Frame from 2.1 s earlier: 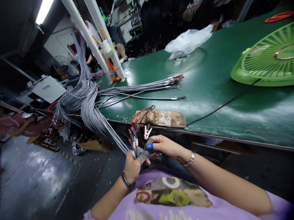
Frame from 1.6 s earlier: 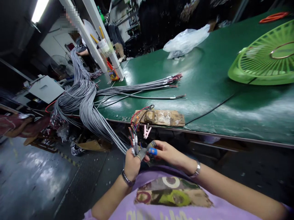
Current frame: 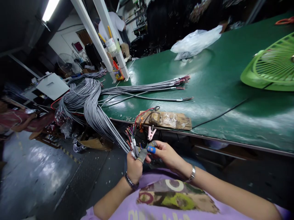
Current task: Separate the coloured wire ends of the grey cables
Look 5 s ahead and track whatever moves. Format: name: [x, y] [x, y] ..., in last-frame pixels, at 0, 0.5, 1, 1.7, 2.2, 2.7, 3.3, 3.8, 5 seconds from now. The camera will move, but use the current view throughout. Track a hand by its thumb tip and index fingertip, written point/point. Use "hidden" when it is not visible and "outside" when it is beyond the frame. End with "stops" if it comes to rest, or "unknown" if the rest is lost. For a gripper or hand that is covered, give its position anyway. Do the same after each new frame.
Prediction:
bunch of grey cables with coloured wire ends: [135, 147] [133, 147] [135, 147] [134, 144] [139, 142] [134, 145] [137, 142] [133, 143] [136, 144]
left hand: [145, 149]/[149, 158] [144, 148]/[148, 158] [145, 149]/[149, 158] [147, 145]/[149, 156] [151, 144]/[152, 154] [148, 147]/[150, 159] [149, 142]/[151, 153] [149, 147]/[149, 154] [150, 148]/[149, 158]
right hand: [147, 148]/[150, 151] [151, 144]/[154, 151] [148, 148]/[150, 151] [156, 131]/[151, 139] [154, 127]/[147, 131] [154, 130]/[150, 134] [154, 127]/[149, 131] [153, 129]/[148, 133] [156, 134]/[152, 142]

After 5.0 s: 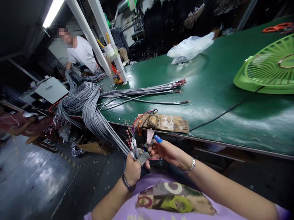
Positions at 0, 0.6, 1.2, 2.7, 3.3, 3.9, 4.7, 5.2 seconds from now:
bunch of grey cables with coloured wire ends: [134, 148] [142, 152] [135, 151] [132, 151] [135, 146] [135, 147] [138, 146] [134, 150]
left hand: [148, 151]/[147, 162] [153, 158]/[152, 169] [147, 156]/[149, 167] [143, 152]/[148, 162] [150, 147]/[150, 157] [149, 150]/[149, 161] [149, 147]/[151, 158] [146, 150]/[149, 163]
right hand: [154, 137]/[150, 145] [152, 147]/[152, 152] [145, 153]/[147, 155] [147, 152]/[151, 154] [152, 132]/[149, 139] [154, 130]/[148, 139] [151, 131]/[148, 136] [153, 131]/[147, 135]

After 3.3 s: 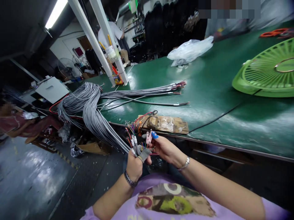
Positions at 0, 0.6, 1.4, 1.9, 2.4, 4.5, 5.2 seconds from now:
bunch of grey cables with coloured wire ends: [135, 147] [135, 148] [138, 146] [134, 150] [137, 146] [135, 147] [135, 155]
left hand: [150, 148]/[150, 158] [149, 150]/[149, 161] [149, 147]/[151, 159] [146, 151]/[149, 163] [148, 146]/[151, 157] [145, 146]/[149, 157] [146, 156]/[147, 169]
right hand: [152, 132]/[149, 140] [154, 131]/[148, 139] [151, 132]/[148, 137] [153, 132]/[147, 136] [151, 132]/[146, 137] [153, 131]/[145, 137] [147, 156]/[149, 158]

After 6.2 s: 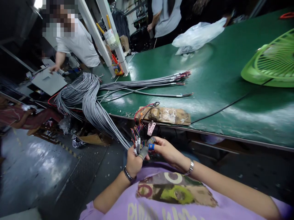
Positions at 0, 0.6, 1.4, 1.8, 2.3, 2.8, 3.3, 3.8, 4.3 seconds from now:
bunch of grey cables with coloured wire ends: [137, 145] [133, 143] [137, 136] [138, 136] [136, 142] [138, 142] [137, 142] [134, 136] [137, 136]
left hand: [147, 147]/[148, 157] [145, 145]/[146, 157] [149, 137]/[151, 147] [149, 136]/[151, 147] [147, 144]/[149, 155] [149, 144]/[150, 156] [149, 145]/[150, 155] [148, 137]/[150, 145] [149, 138]/[150, 148]
right hand: [147, 146]/[150, 147] [149, 139]/[151, 141] [156, 121]/[151, 129] [154, 122]/[149, 127] [152, 143]/[156, 146] [156, 136]/[155, 143] [148, 141]/[151, 144] [155, 122]/[149, 129] [154, 121]/[147, 127]

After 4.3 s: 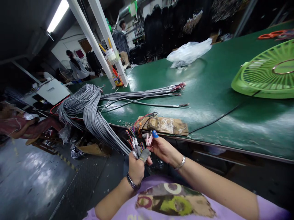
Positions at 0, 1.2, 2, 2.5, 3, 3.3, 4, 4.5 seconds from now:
bunch of grey cables with coloured wire ends: [136, 147] [134, 149] [138, 159] [154, 171] [109, 160] [125, 154] [142, 157] [151, 159]
left hand: [148, 149]/[149, 160] [145, 149]/[149, 158] [150, 167]/[149, 161] unknown
right hand: [152, 131]/[146, 137] [152, 131]/[147, 137] [155, 157]/[152, 156] [154, 179]/[152, 179] [150, 167]/[149, 169] [145, 173]/[146, 177] [152, 161]/[149, 160] [148, 161]/[150, 163]

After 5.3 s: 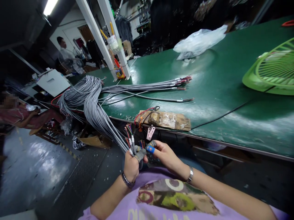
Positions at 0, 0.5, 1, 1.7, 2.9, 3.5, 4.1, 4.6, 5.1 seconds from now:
bunch of grey cables with coloured wire ends: [132, 145] [132, 146] [131, 146] [134, 138] [135, 139] [135, 136] [134, 138] [134, 140] [136, 139]
left hand: [144, 148]/[147, 156] [145, 149]/[147, 160] [144, 150]/[144, 159] [149, 146]/[145, 150] [151, 149]/[146, 154] [150, 144]/[146, 149] [150, 145]/[148, 151] stops
right hand: [147, 147]/[149, 151] [143, 145]/[144, 151] [144, 146]/[146, 150] [154, 128]/[147, 133] [154, 127]/[148, 132] [153, 127]/[147, 133] [154, 126]/[146, 132] stops

